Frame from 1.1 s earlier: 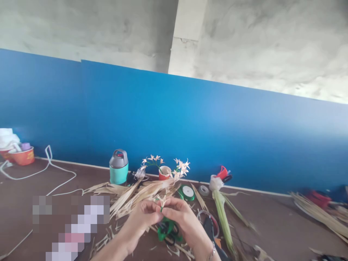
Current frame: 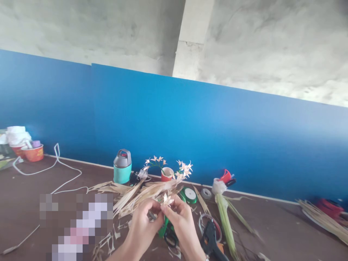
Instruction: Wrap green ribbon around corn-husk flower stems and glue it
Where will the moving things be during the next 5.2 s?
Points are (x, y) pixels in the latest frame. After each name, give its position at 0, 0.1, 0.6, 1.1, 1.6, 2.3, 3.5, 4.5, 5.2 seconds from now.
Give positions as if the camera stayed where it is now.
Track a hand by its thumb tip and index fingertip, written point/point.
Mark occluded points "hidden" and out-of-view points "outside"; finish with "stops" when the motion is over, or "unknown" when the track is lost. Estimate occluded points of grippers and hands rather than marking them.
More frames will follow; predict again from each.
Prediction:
green satin ribbon: (164, 228) (163, 228) (169, 226) (169, 226) (170, 226) (166, 230) (169, 227) (168, 227) (170, 225)
right hand: (162, 204)/(166, 211) (162, 204)/(165, 211) (167, 202)/(164, 208) (166, 209)/(166, 213) (168, 210)/(167, 213) (162, 207)/(164, 211) (163, 205)/(163, 209) stops

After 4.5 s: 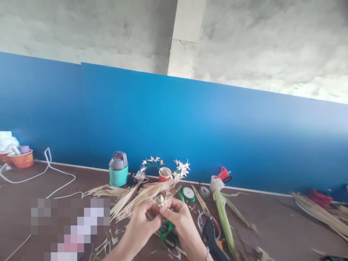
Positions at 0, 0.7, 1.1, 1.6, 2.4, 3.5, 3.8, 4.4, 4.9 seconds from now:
corn-husk flower on a stem: (162, 202) (161, 199) (158, 198) (159, 197) outside (153, 246) (154, 245) (151, 242) (148, 234)
green satin ribbon: (166, 229) (169, 227) (168, 229) (172, 218) (174, 231) (172, 224) (174, 225) (173, 225) (172, 222)
left hand: (163, 214)/(159, 220) (162, 208)/(160, 215) (160, 206)/(158, 213) (160, 205)/(157, 212) (145, 249)/(146, 257) (146, 238)/(156, 224) (156, 232)/(154, 243) (151, 229)/(151, 239) (149, 228)/(149, 239)
right hand: (161, 208)/(165, 213) (163, 206)/(164, 210) (161, 209)/(163, 212) (171, 200)/(168, 198) (156, 254)/outside (152, 247)/(154, 250) (154, 240)/(155, 240) (155, 234)/(155, 239) (161, 232)/(160, 251)

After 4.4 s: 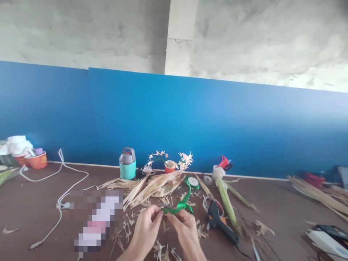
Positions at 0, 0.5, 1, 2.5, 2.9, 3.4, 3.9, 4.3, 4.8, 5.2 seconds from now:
corn-husk flower on a stem: (164, 220) (161, 215) (164, 218) (165, 216) (165, 216) (159, 216) (158, 214) (160, 215) (159, 213) (158, 212)
left hand: (163, 210)/(164, 219) (161, 209)/(162, 219) (161, 216)/(164, 220) (162, 214)/(165, 221) (164, 215)/(168, 219) (161, 208)/(161, 214) (158, 207)/(158, 216) (160, 213)/(161, 219) (156, 209)/(160, 212) (156, 210)/(160, 212)
right hand: (167, 212)/(167, 217) (172, 211)/(173, 227) (170, 216)/(165, 220) (167, 211)/(166, 218) (168, 211)/(168, 220) (182, 210)/(177, 210) (181, 208)/(175, 203) (161, 210)/(159, 211) (159, 207)/(158, 210) (158, 207)/(158, 211)

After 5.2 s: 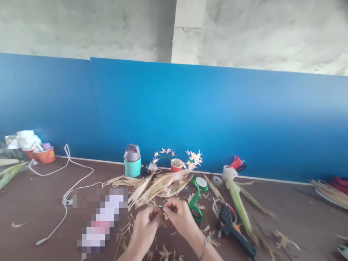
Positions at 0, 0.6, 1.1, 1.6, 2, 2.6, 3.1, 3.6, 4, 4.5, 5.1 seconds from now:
green satin ribbon: (194, 202) (194, 204) (194, 203) (195, 203) (188, 211) (189, 210) (191, 203) (190, 205) stops
black hot glue gun: (231, 228) (231, 228) (231, 228) (231, 228) (225, 218) (230, 202) (183, 224) (181, 225) stops
left hand: (162, 212)/(167, 214) (166, 212)/(167, 223) (162, 211)/(164, 222) (162, 209)/(163, 220) (163, 210)/(164, 222) (163, 211)/(165, 221) (161, 214)/(165, 224) (163, 215)/(166, 221) (163, 215)/(166, 223) stops
right hand: (165, 209)/(164, 213) (165, 208)/(167, 212) (165, 208)/(166, 211) (166, 207)/(167, 211) (228, 224)/(223, 213) (229, 207)/(228, 199) (177, 225)/(179, 230) (175, 224)/(177, 228) (177, 224)/(179, 229) stops

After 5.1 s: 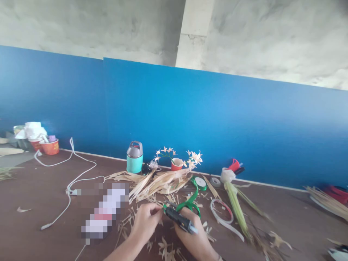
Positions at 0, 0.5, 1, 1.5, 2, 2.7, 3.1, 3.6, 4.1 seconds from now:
green satin ribbon: (189, 203) (189, 203) (189, 203) (189, 203) (190, 202) (190, 201) (182, 215) (193, 201) (192, 201)
black hot glue gun: (180, 220) (179, 220) (180, 220) (181, 218) (184, 216) (188, 216) (219, 212) (228, 225) (228, 225)
right hand: (178, 219)/(179, 226) (181, 225)/(182, 227) (182, 226)/(182, 227) (182, 224)/(181, 226) (180, 217)/(182, 224) (182, 215)/(184, 222) (224, 223)/(222, 214) (173, 204)/(167, 198) (168, 207)/(167, 213)

